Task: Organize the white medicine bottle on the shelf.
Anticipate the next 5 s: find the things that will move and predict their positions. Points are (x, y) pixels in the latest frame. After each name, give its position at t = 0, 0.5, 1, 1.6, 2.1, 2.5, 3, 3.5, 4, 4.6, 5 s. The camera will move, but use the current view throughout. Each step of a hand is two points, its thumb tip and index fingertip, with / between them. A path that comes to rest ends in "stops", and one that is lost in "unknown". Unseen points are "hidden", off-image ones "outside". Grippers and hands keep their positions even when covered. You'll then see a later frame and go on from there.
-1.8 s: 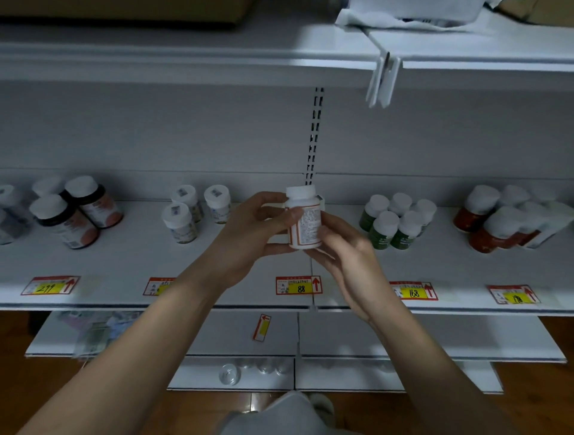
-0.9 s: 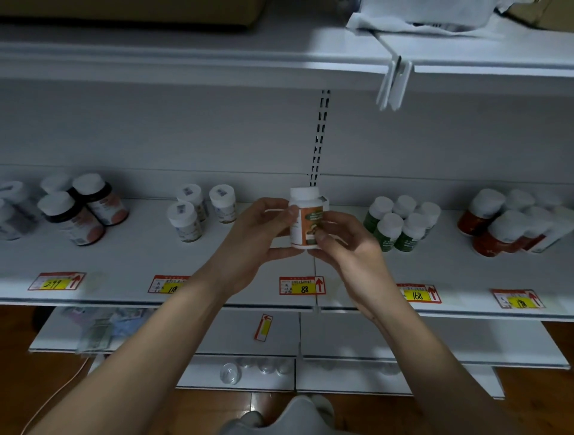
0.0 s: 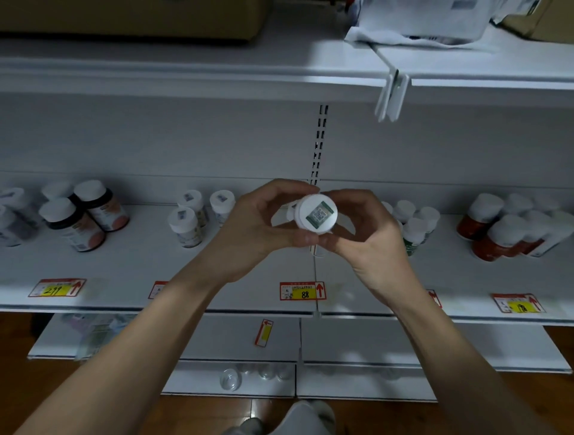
white medicine bottle with orange label: (316, 214) (316, 197) (312, 213) (313, 201) (310, 195) (309, 197) (289, 223) (298, 238) (295, 244) stops
white medicine bottle with orange label: (292, 213) (292, 213) (292, 213) (292, 213) (292, 213) (292, 213) (292, 213) (292, 213) (292, 213) (302, 205) (300, 206)
left hand: (316, 241)/(313, 194) (310, 227)/(310, 173) (306, 182)/(311, 187) (310, 167)/(311, 200) (311, 201)/(303, 156) (307, 216)/(307, 169) (295, 233)/(286, 207) (306, 249)/(295, 228) (291, 217)/(288, 211) (298, 212)/(296, 205) (305, 213)/(298, 206)
right hand: (314, 238)/(328, 204) (316, 228)/(327, 190) (328, 193)/(315, 185) (332, 171)/(315, 200) (323, 214)/(327, 172) (321, 220)/(320, 183) (336, 246)/(333, 236) (328, 263)/(340, 241) stops

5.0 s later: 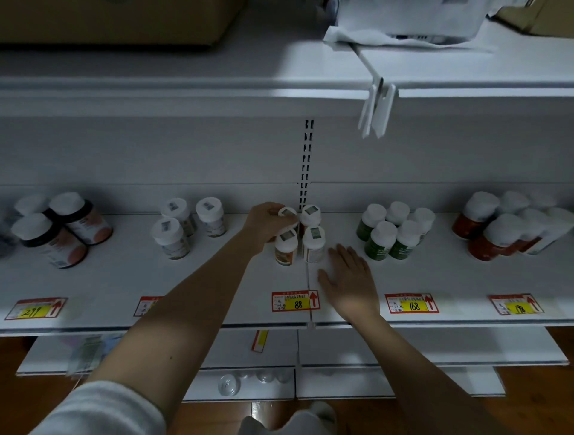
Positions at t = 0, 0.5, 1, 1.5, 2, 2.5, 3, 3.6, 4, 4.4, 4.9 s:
white medicine bottle with orange label: (287, 218) (280, 207) (286, 219) (296, 253) (300, 238) (315, 229) (337, 221) (325, 232) (311, 229) (309, 237) (328, 242)
left hand: (295, 219)/(289, 211) (285, 200)/(269, 194) (288, 194)/(281, 194) (295, 222)/(293, 222) (310, 229)/(294, 208) (314, 223)/(305, 207) (343, 209)/(337, 197) (331, 218)/(323, 220) (301, 220)/(295, 220) (313, 227)/(305, 223) (323, 272)/(316, 222)
right hand: (323, 270)/(332, 248) (323, 268)/(332, 247) (325, 230)/(317, 220) (308, 262)/(298, 241) (310, 252)/(310, 232) (322, 240)/(326, 220) (330, 243)/(348, 215) (329, 252)/(336, 224) (323, 244)/(318, 227) (314, 255)/(322, 227) (326, 265)/(345, 226)

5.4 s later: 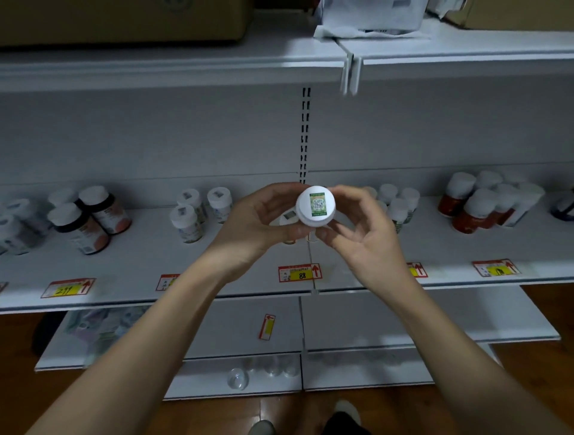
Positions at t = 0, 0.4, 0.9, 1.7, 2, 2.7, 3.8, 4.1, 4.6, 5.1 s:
white medicine bottle with orange label: (316, 207) (314, 196) (327, 192) (321, 191) (318, 194) (285, 189) (292, 200) stops
white medicine bottle with orange label: (311, 199) (311, 199) (311, 199) (311, 199) (311, 199) (311, 199) (311, 199) (311, 199) (311, 200) (318, 177)
left hand: (304, 235)/(307, 192) (310, 188)/(307, 163) (322, 169)/(317, 203) (314, 211)/(312, 171) (318, 191)/(318, 167) (287, 187)/(279, 175) (289, 216)/(277, 208) (315, 185)/(314, 175) (310, 205)/(318, 189) (319, 161)/(319, 150)
right hand: (314, 230)/(327, 192) (321, 198)/(328, 152) (329, 166)/(322, 196) (324, 211)/(330, 177) (320, 213)/(328, 180) (337, 245)/(337, 232) (338, 246)/(338, 234) (338, 248)/(337, 235) (339, 247)/(338, 237) (339, 239)/(334, 232)

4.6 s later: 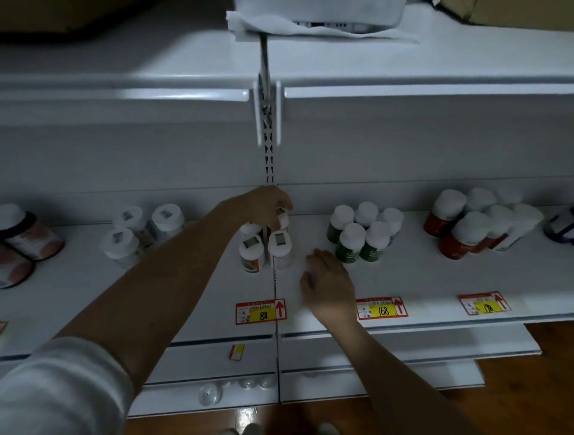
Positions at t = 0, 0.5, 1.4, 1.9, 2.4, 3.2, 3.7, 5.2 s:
white medicine bottle with orange label: (279, 220) (279, 204) (246, 265) (275, 265) (273, 249) (272, 250) (259, 253) (270, 279)
left hand: (276, 226)/(288, 206) (279, 184)/(281, 169) (240, 231)/(236, 224) (277, 258)/(270, 230) (259, 244)/(255, 232) (262, 244)/(260, 232) (242, 246)/(244, 232) (264, 309)/(271, 236)
right hand: (309, 277)/(309, 263) (309, 269)/(305, 258) (262, 293)/(259, 263) (262, 299)/(280, 262) (285, 269)/(279, 246) (278, 279)/(289, 247) (282, 271)/(276, 247) (268, 314)/(289, 253)

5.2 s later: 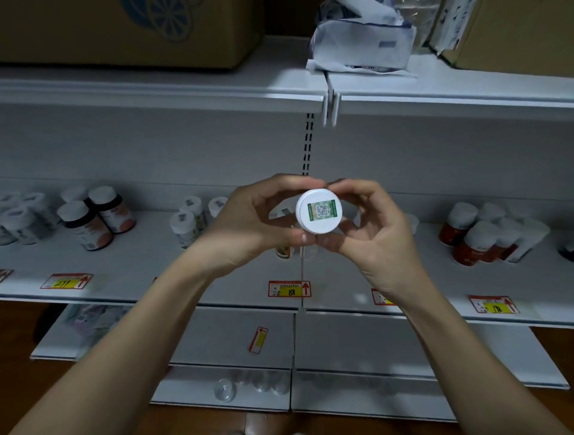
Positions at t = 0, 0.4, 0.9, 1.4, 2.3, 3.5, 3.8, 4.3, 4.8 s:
white medicine bottle with orange label: (318, 212) (313, 201) (318, 193) (315, 209) (308, 203) (308, 216) stops
white medicine bottle with orange label: (310, 250) (310, 250) (310, 250) (310, 250) (310, 250) (310, 250) (310, 250) (310, 242) (316, 224)
left hand: (309, 242)/(319, 189) (301, 209)/(304, 160) (313, 165)/(307, 202) (314, 184)/(310, 189) (313, 206)/(317, 186) (306, 224)/(311, 209) (312, 205)/(314, 197) (311, 238)/(315, 220) (314, 213)/(319, 195)
right hand: (313, 240)/(332, 193) (321, 215)/(331, 168) (334, 161)/(322, 194) (323, 182)/(311, 187) (312, 222)/(318, 195) (329, 259)/(329, 251) (329, 259)/(329, 250) (329, 259)/(329, 249) (332, 251)/(325, 247)

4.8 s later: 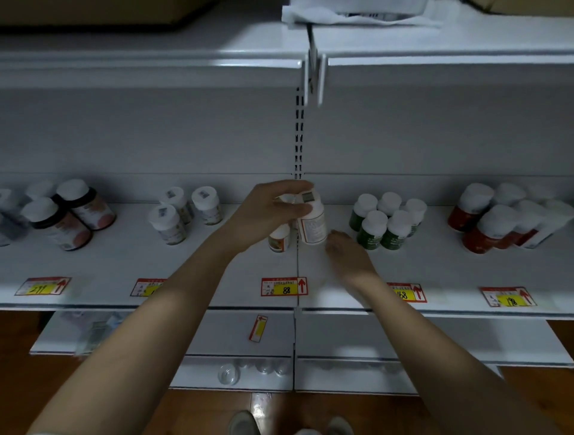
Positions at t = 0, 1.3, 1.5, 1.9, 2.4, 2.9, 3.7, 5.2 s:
white medicine bottle with orange label: (310, 217) (284, 240) (283, 244) (280, 242) (283, 236) (279, 238) (284, 243) (284, 219)
left hand: (307, 206)/(312, 185) (282, 242)/(277, 225) (281, 248)/(280, 226) (270, 237)/(267, 230) (271, 236)/(268, 225) (270, 232)/(268, 218) (275, 229)/(283, 225) (265, 222)/(268, 160)
right hand: (330, 243)/(322, 238) (293, 267)/(294, 234) (291, 262)/(289, 236) (287, 267)/(293, 233) (291, 256)/(288, 232) (292, 247)/(292, 225) (291, 246)/(293, 225) (296, 230)/(303, 169)

